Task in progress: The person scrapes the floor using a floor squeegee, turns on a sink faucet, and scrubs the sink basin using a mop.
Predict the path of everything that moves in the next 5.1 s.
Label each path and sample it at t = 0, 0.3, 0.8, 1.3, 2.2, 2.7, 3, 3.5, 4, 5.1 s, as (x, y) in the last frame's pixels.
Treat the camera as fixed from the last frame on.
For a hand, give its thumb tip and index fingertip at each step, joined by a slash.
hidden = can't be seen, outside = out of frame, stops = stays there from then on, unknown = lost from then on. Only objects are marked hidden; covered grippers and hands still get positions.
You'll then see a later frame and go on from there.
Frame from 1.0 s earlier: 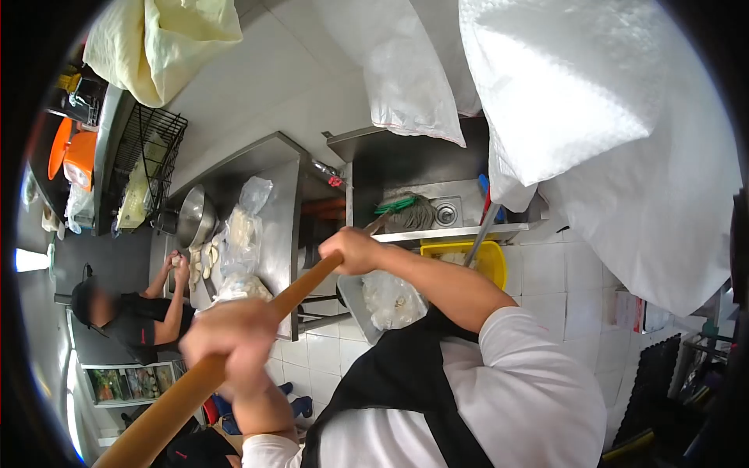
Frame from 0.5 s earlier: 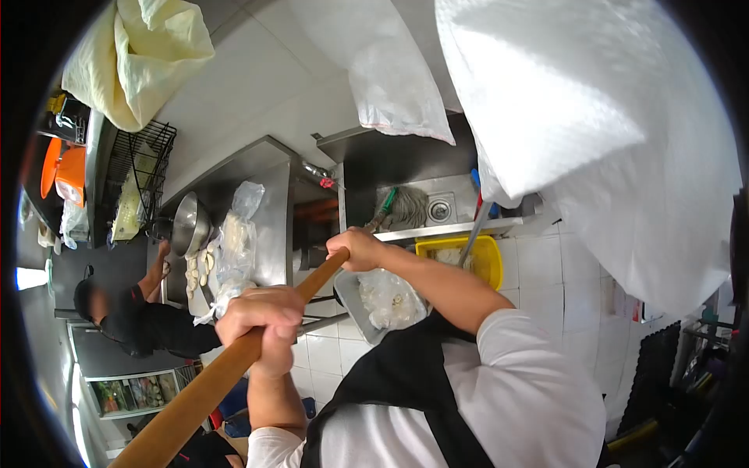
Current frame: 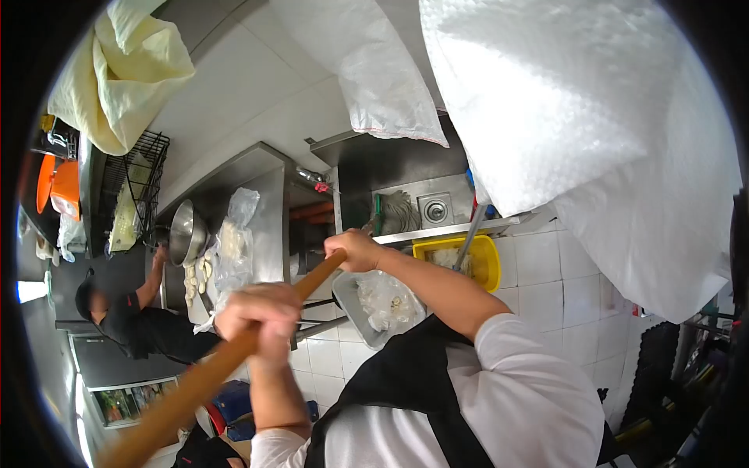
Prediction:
wooden-handled string mop: (311, 281) (281, 319) (287, 299) (308, 274) (276, 334) (278, 362) (301, 288) (299, 281) (287, 300) (302, 283)
left hand: (282, 321)/(273, 324) outside/(192, 454) (214, 398)/(205, 390) (268, 318)/(263, 310) outside outside (273, 322)/(268, 330) (242, 323)/(241, 323) (268, 373)/(260, 363) (246, 378)/(247, 366)
right hand: (325, 264)/(326, 261) (303, 298)/(310, 292) (313, 276)/(322, 269) (328, 244)/(334, 241) (295, 300)/(305, 293) (303, 328)/(302, 322) (317, 265)/(321, 260) (314, 264)/(320, 258) (315, 282)/(318, 276) (318, 266)/(324, 264)

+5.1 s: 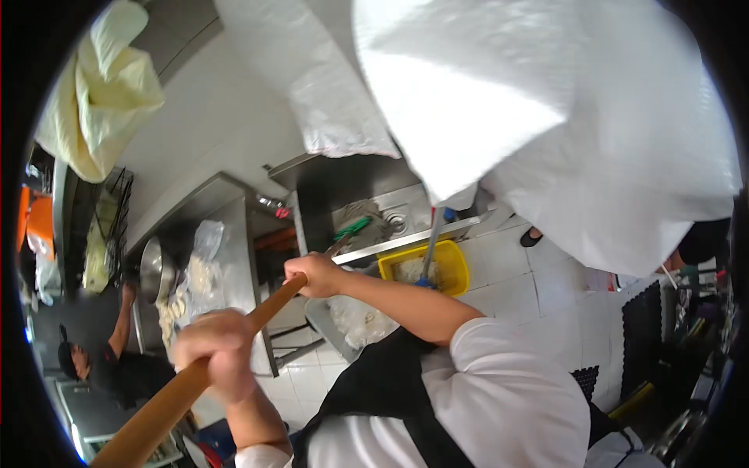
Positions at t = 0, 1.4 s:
wooden-handled string mop: (274, 304) (245, 351)
left hand: (231, 396)/(230, 385) outside
right hand: (287, 288)/(292, 286) (270, 319)/(276, 311)

